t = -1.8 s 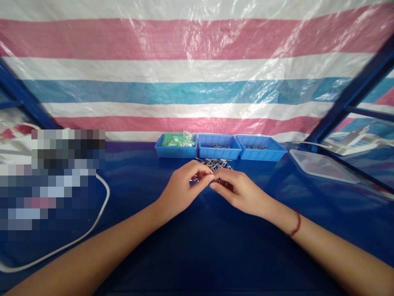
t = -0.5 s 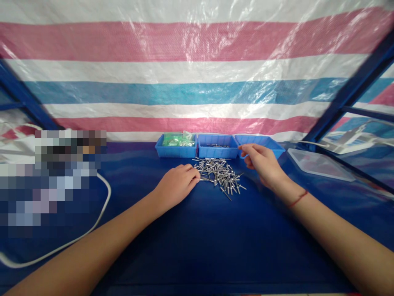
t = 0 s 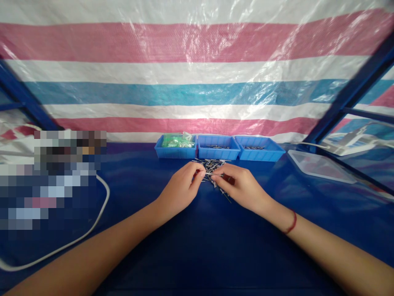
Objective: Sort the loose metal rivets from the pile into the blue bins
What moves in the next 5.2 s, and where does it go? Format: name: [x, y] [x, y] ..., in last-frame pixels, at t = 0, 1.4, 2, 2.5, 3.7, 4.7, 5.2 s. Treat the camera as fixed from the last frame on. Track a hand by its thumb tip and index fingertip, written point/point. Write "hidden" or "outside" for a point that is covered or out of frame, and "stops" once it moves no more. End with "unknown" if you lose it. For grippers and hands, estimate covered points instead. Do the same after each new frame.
silver metal rivet: [208, 174] [228, 148] hidden hidden hidden hidden hidden
silver metal rivet: hidden hidden [202, 175] [211, 175] [227, 146] hidden hidden
left hand: [203, 172]/[204, 176] [205, 179]/[205, 171] [202, 176]/[203, 180] [210, 178]/[211, 178] [206, 176]/[208, 166] [201, 171]/[204, 172] [209, 176]/[210, 173]
right hand: [213, 177]/[211, 181] [229, 156]/[226, 161] [227, 159]/[228, 164] [213, 176]/[213, 178] [231, 154]/[229, 158] [215, 177]/[214, 171] [217, 173]/[216, 174]

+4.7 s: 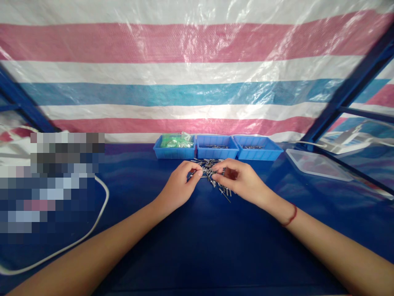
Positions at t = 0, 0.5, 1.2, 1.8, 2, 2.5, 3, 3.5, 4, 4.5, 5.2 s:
silver metal rivet: [205, 170] [211, 172] [210, 174] [247, 140] hidden hidden hidden hidden hidden hidden hidden
silver metal rivet: hidden hidden hidden hidden hidden [200, 177] [206, 169] [210, 172] [209, 172] [255, 141] hidden
silver metal rivet: hidden hidden hidden hidden hidden hidden hidden hidden hidden [204, 190] [211, 173]
left hand: [200, 171]/[202, 172] [208, 176]/[209, 173] [210, 177]/[209, 172] [197, 176]/[197, 171] [195, 176]/[197, 174] [196, 175]/[196, 176] [197, 170]/[204, 169] [206, 176]/[210, 175] [206, 175]/[208, 172] [203, 187]/[211, 190] [205, 176]/[208, 176]
right hand: [213, 176]/[212, 171] [216, 172]/[215, 174] [215, 174]/[211, 177] [242, 147]/[242, 151] [252, 145]/[249, 148] [228, 154]/[227, 164] [215, 172]/[213, 169] [213, 173]/[212, 175] [215, 175]/[213, 180] [252, 142]/[251, 147] [214, 176]/[211, 173]

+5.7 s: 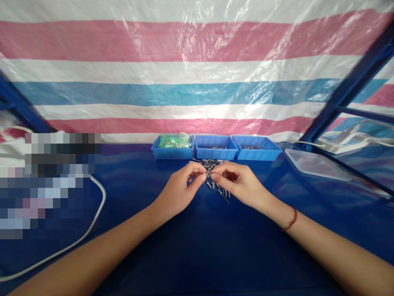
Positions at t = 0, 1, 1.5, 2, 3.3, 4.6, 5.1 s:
silver metal rivet: [208, 173] [253, 138] hidden hidden hidden hidden hidden
silver metal rivet: hidden hidden [211, 190] hidden [209, 174] hidden hidden
silver metal rivet: hidden hidden hidden [219, 207] [219, 207] [246, 212] [235, 208]
left hand: [205, 176]/[206, 174] [209, 186]/[214, 177] [209, 187]/[210, 190] [211, 184]/[215, 186] [206, 179]/[207, 179] [237, 223]/[242, 218] [230, 217]/[240, 217]
right hand: [212, 176]/[211, 179] [247, 143]/[244, 147] [227, 155]/[226, 164] [209, 178]/[206, 182] [212, 174]/[210, 173] [240, 145]/[233, 154] [218, 165]/[218, 175]

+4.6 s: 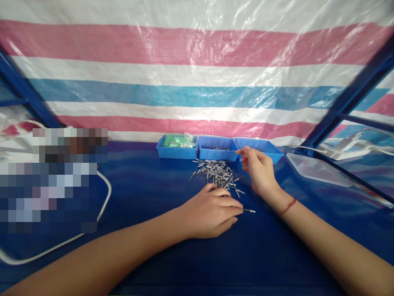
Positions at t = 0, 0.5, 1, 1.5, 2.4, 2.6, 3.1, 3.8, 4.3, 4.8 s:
silver metal rivet: [248, 210] [237, 206] [234, 208] [217, 173] [215, 170] [213, 171] [256, 141] hidden hidden hidden
left hand: [239, 220]/[244, 216] [232, 214]/[242, 215] [229, 211]/[231, 211] [214, 175]/[217, 174] [212, 174]/[212, 172] [212, 175]/[211, 172] [214, 182]/[218, 178] [207, 177]/[213, 173] [214, 174]/[211, 165] [215, 177]/[218, 175]
right hand: [244, 147]/[236, 154] [222, 164]/[222, 174] [217, 172]/[222, 185] [216, 180]/[213, 177] [219, 174]/[217, 173] [218, 174]/[215, 174] [252, 144]/[250, 148] [221, 178]/[215, 175] [216, 177]/[216, 182] [217, 172]/[218, 176]

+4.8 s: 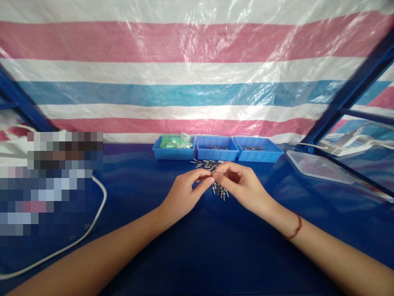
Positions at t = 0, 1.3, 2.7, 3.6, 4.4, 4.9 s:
silver metal rivet: [212, 173] [254, 146] hidden hidden hidden hidden
silver metal rivet: hidden hidden [212, 170] [244, 143] hidden hidden
silver metal rivet: hidden hidden hidden hidden [211, 183] [211, 171]
left hand: [213, 179]/[216, 178] [213, 189]/[217, 183] [206, 175]/[211, 171] [211, 185]/[215, 182] [205, 180]/[205, 183] [209, 178]/[213, 171]
right hand: [214, 175]/[215, 178] [252, 144]/[253, 149] [219, 173]/[216, 175] [243, 149]/[241, 153] [218, 176]/[214, 173] [214, 174]/[211, 175]

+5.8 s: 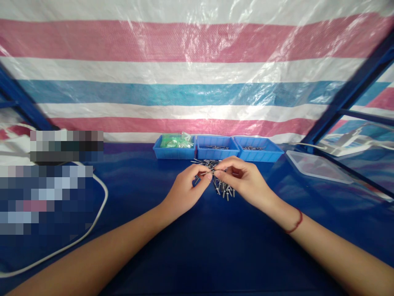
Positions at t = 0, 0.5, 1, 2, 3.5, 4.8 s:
silver metal rivet: [212, 171] [211, 173] [253, 146] hidden hidden hidden
silver metal rivet: hidden hidden hidden [214, 188] [216, 187] [212, 176]
left hand: [210, 175]/[213, 176] [211, 177]/[211, 173] [217, 196]/[221, 194] [207, 179]/[213, 178] [212, 189]/[211, 189] [213, 181]/[209, 187]
right hand: [215, 173]/[215, 171] [214, 175]/[211, 177] [254, 142]/[253, 148] [218, 178]/[215, 176] [255, 141]/[253, 148] [213, 176]/[213, 176]

